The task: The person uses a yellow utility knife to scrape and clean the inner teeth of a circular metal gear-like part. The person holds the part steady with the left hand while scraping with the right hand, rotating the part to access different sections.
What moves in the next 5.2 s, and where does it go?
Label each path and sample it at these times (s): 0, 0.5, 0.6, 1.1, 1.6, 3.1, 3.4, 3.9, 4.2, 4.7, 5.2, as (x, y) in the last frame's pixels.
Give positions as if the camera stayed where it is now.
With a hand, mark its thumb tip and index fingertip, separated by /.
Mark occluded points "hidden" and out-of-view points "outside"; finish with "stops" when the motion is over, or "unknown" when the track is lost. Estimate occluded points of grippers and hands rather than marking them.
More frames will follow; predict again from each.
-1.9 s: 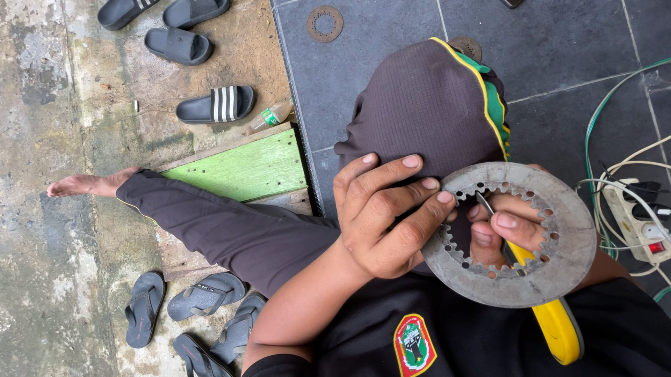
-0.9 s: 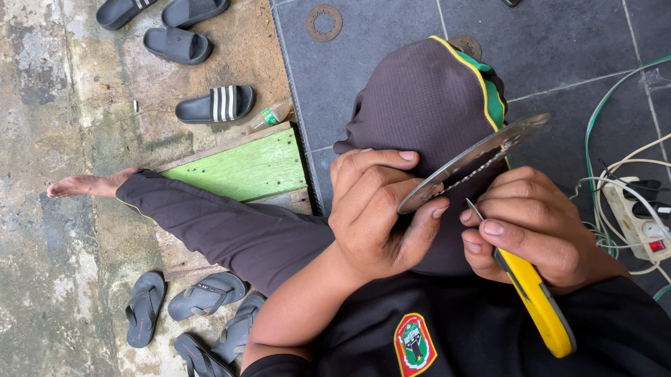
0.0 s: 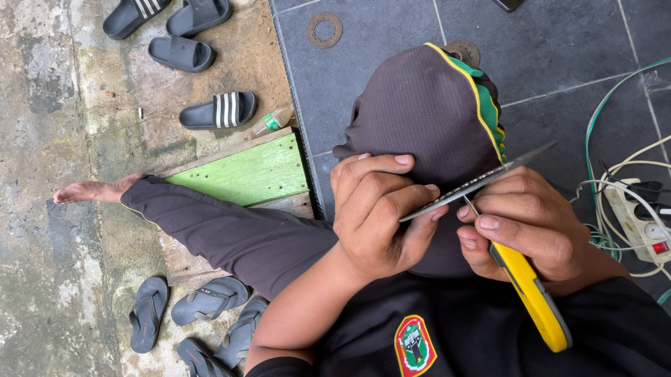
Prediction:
large metal ring with inner teeth: (477, 182) (463, 171) (452, 152) (450, 148) (472, 167) (449, 198) stops
yellow utility knife: (525, 287) (525, 287) (522, 288) (538, 276) (579, 268) (504, 275) (505, 286) (515, 279) (518, 281) (505, 264) (519, 260)
left hand: (438, 204)/(429, 195) (445, 209)/(419, 195) (449, 208)/(403, 175) (449, 208)/(386, 134) (423, 202)/(407, 150) (359, 208)/(332, 153) (346, 189)/(339, 171) (284, 215)/(264, 208) (232, 220)/(216, 216) (223, 225)/(211, 220) (224, 225)/(215, 219)
right hand: (466, 231)/(489, 225) (463, 235)/(487, 226) (464, 236)/(489, 229) (471, 231)/(497, 217) (498, 246)/(531, 210) (448, 220)/(459, 213) (442, 222)/(450, 214) (447, 219)/(451, 208) (455, 221)/(461, 211) (457, 213)/(469, 206) (461, 216)/(472, 204)

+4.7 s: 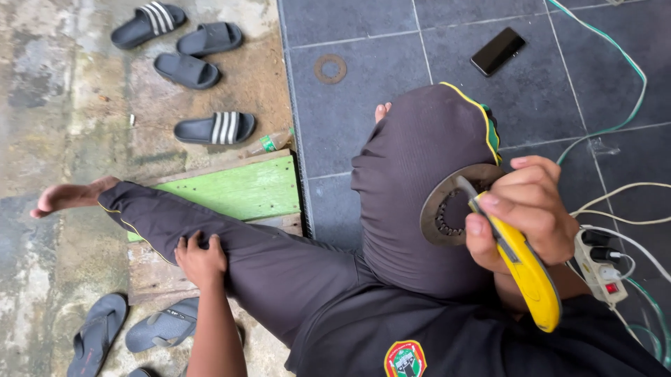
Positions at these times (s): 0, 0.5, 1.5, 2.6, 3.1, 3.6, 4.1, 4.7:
right hand: (474, 217)/(486, 210) (477, 220)/(489, 209) (464, 220)/(475, 209) (467, 219)/(483, 207) (465, 218)/(482, 209) (461, 222)/(473, 211) (459, 225)/(469, 214) (476, 214)/(484, 208)

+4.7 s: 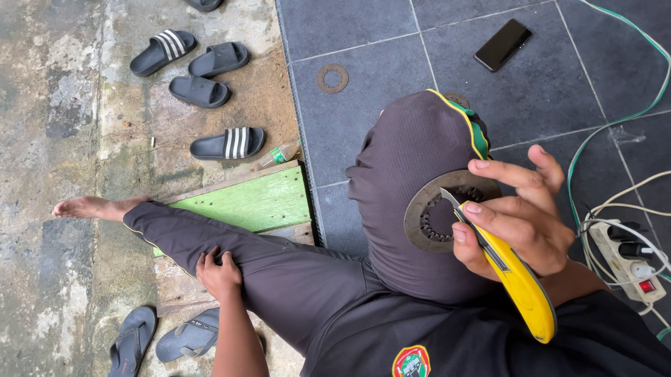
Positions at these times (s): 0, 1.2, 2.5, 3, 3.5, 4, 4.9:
large metal ring with inner teeth: (451, 212) (462, 199) (456, 200) (450, 205) (443, 206) stops
yellow utility knife: (507, 270) (514, 247) (501, 253) (499, 259) (495, 255) (498, 248) (482, 254)
right hand: (463, 220)/(469, 214) (477, 218)/(493, 199) (446, 233)/(454, 210) (440, 232)/(451, 215) (440, 230)/(452, 214) (442, 227)/(455, 210) (438, 223)/(443, 216)

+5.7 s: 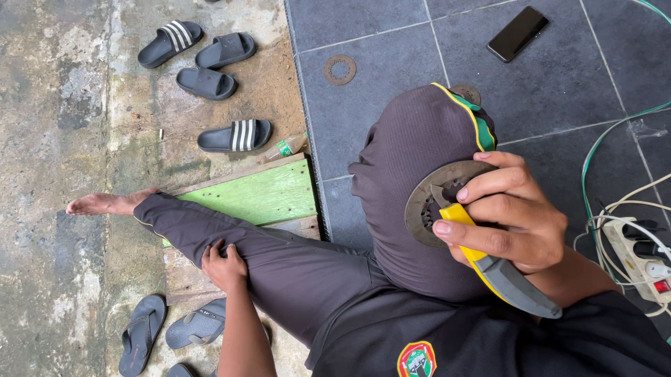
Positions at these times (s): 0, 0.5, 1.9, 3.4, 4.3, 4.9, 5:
large metal ring with inner teeth: (451, 204) (451, 204) (450, 205) (453, 202) (465, 198) (479, 201) (478, 202)
yellow utility knife: (490, 261) (493, 260) (495, 263) (521, 263) (549, 255) (582, 228) (579, 227)
left hand: (229, 246)/(222, 240) (229, 246)/(222, 240) (229, 247)/(222, 240) (228, 247)/(221, 240) (476, 245)/(426, 168) (492, 242)/(452, 172) (490, 242)/(451, 173)
right hand: (446, 230)/(440, 231) (452, 217)/(444, 220) (446, 238)/(440, 228) (467, 239)/(455, 224) (501, 242)/(475, 215) (547, 244)/(536, 189) (534, 212)/(533, 179)

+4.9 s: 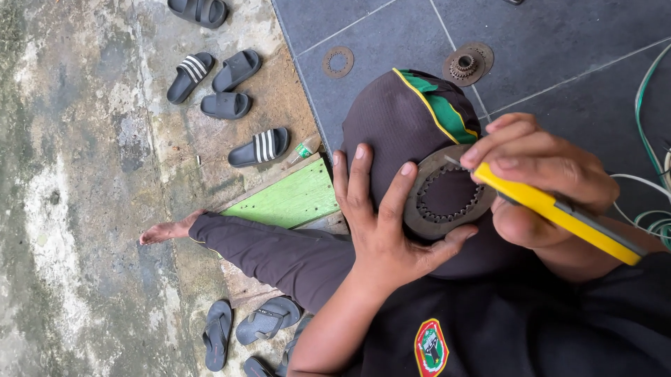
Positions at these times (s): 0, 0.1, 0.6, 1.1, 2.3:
yellow utility knife: (549, 208) (549, 207) (565, 215) (560, 219) (573, 226)
right hand: (512, 231)/(499, 172) (498, 198)/(497, 162) (498, 186)/(479, 178) (492, 191)/(475, 184) (497, 191)/(479, 193)

